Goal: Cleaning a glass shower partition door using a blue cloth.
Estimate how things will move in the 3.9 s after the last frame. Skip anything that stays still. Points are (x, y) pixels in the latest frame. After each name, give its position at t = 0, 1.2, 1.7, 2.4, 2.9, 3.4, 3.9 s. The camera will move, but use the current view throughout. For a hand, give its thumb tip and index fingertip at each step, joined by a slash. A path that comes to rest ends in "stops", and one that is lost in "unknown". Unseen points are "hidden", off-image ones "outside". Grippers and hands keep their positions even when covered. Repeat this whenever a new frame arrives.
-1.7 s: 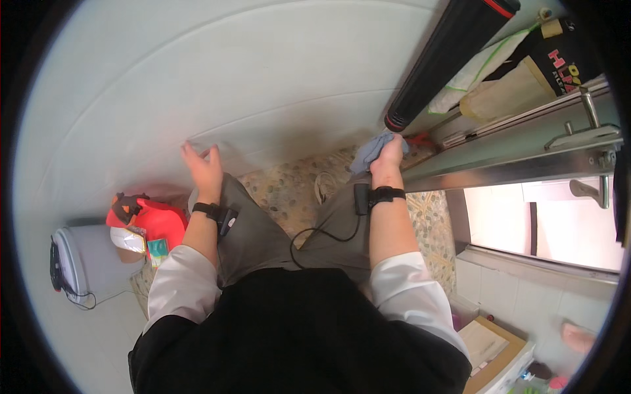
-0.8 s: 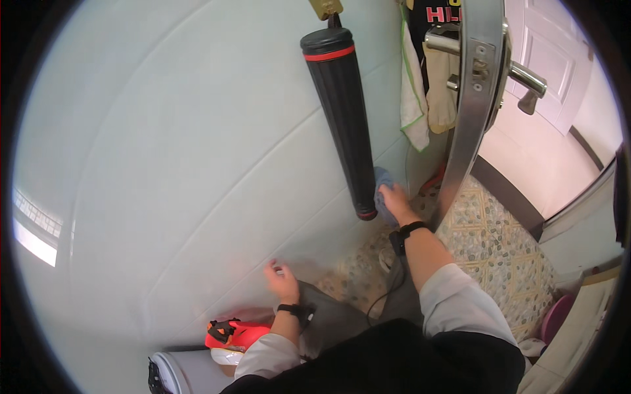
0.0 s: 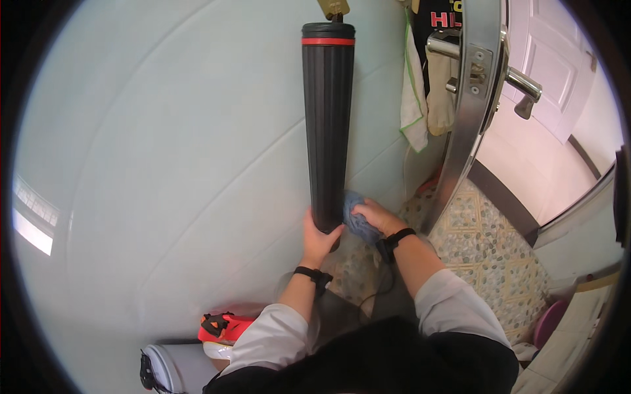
blue cloth: (357, 215) (348, 169) (345, 118) (348, 209) (355, 194) (363, 126) (362, 259)
black tube with red rings: (327, 128) (331, 162) (328, 174) (337, 168) (333, 177) (341, 182) (335, 182)
left hand: (342, 224)/(313, 202) (359, 252)/(352, 222) (353, 253)/(348, 225) (361, 257)/(357, 228) (354, 260)/(355, 228) (356, 260)/(361, 231) (353, 275)/(352, 236)
right hand: (353, 206)/(350, 209) (350, 207)/(338, 168) (350, 139)/(330, 98) (355, 235)/(336, 210) (363, 221)/(340, 193) (360, 142)/(354, 101) (362, 276)/(347, 263)

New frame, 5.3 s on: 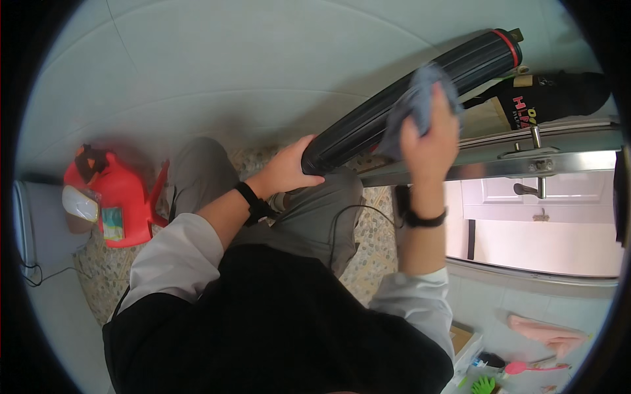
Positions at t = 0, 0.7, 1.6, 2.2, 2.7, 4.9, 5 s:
blue cloth: (424, 103) (340, 143) (452, 83) (348, 154) (332, 153) (326, 140) (312, 135)
black tube with red rings: (406, 100) (421, 89) (412, 94) (420, 77) (431, 81) stops
left hand: (321, 179)/(317, 135) (317, 161)/(312, 124) (323, 158)/(316, 122) (330, 149)/(325, 119) (288, 138)/(278, 115) (221, 113)/(208, 105) (217, 115)/(205, 106)
right hand: (414, 115)/(433, 85) (327, 166)/(326, 140) (439, 89)/(461, 70) (357, 144)/(357, 136) (343, 142)/(341, 136) (350, 129)/(342, 121) (337, 121)/(328, 115)

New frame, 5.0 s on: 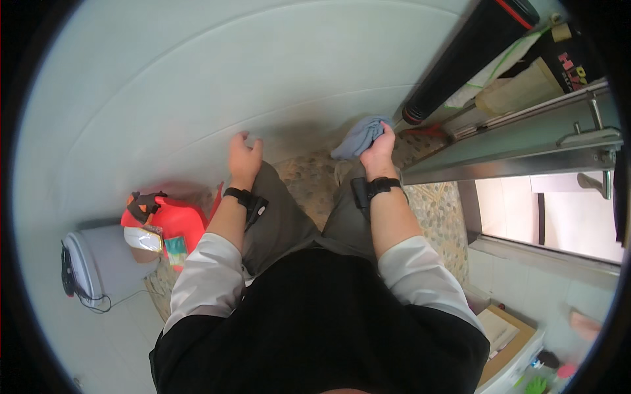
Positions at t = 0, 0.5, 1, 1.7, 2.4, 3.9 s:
blue cloth: (359, 138) (283, 141) (280, 144) (345, 141) (342, 136) (282, 131)
left hand: (256, 137)/(243, 130) (213, 170)/(200, 162) (220, 168)/(208, 162) (226, 182)/(223, 186) (217, 166)/(217, 169) (209, 168)/(192, 166)
right hand: (382, 118)/(371, 114) (299, 123)/(291, 120) (298, 117)/(282, 117) (360, 116)/(354, 119) (359, 115)/(350, 113) (263, 124)/(255, 116)

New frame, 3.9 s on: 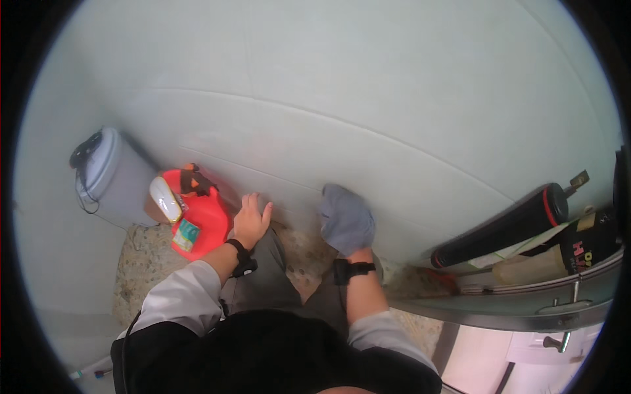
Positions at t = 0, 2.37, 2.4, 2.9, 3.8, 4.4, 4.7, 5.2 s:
blue cloth: (346, 219) (401, 236) (392, 234) (288, 214) (407, 243) (362, 222) (361, 222) (400, 235)
left hand: (270, 203)/(257, 191) (311, 206)/(300, 198) (309, 206)/(298, 197) (249, 205)/(238, 199) (301, 204)/(288, 178) (249, 206)/(234, 184) (253, 206)/(239, 183) (303, 211)/(296, 185)
right hand: (337, 205)/(334, 195) (418, 232)/(410, 221) (412, 228)/(404, 219) (306, 201)/(296, 197) (423, 241)/(413, 222) (383, 219)/(372, 206) (382, 217)/(371, 204) (421, 231)/(410, 220)

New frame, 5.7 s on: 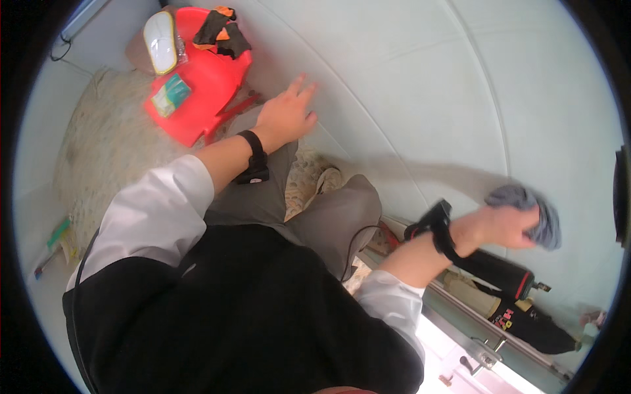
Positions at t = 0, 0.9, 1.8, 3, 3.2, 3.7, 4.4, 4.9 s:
blue cloth: (527, 212) (410, 160) (340, 47) (585, 238) (542, 207) (420, 168) (538, 278) (443, 204)
left hand: (309, 111)/(312, 82) (301, 106)/(299, 76) (270, 89)/(262, 61) (305, 102)/(298, 101) (274, 89)/(266, 88) (387, 38)/(414, 20) (435, 120)/(467, 109) (405, 129)/(432, 127)
right hand: (536, 201)/(541, 205) (402, 172)/(407, 155) (330, 59)/(321, 33) (605, 207)/(610, 211) (537, 140)/(562, 146) (409, 168)/(412, 156) (552, 244)/(561, 261) (438, 189)/(450, 199)

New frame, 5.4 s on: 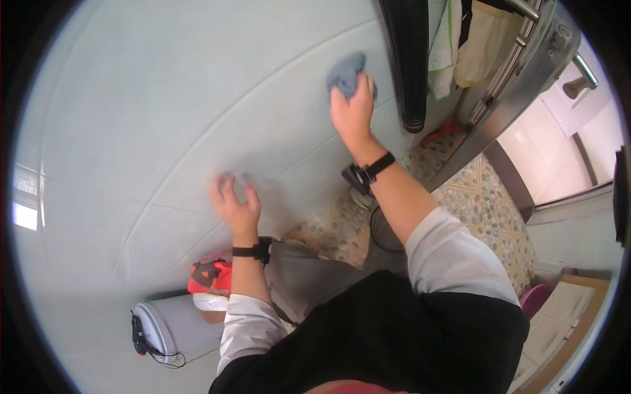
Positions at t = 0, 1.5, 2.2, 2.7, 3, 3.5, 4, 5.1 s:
blue cloth: (349, 78) (315, 181) (336, 171) (335, 165) (317, 177) (339, 170) (524, 183) (498, 148)
left hand: (246, 184)/(232, 173) (255, 229)/(240, 230) (275, 194)/(264, 206) (283, 192)/(269, 202) (264, 227)/(263, 227) (277, 221)/(276, 222) (423, 141)/(419, 124) (514, 99)/(512, 96)
right hand: (334, 86)/(345, 76) (322, 160)/(312, 162) (339, 151)/(334, 153) (330, 154)/(328, 154) (321, 159)/(318, 160) (354, 151)/(339, 149) (542, 196)/(537, 152) (472, 138)/(484, 129)

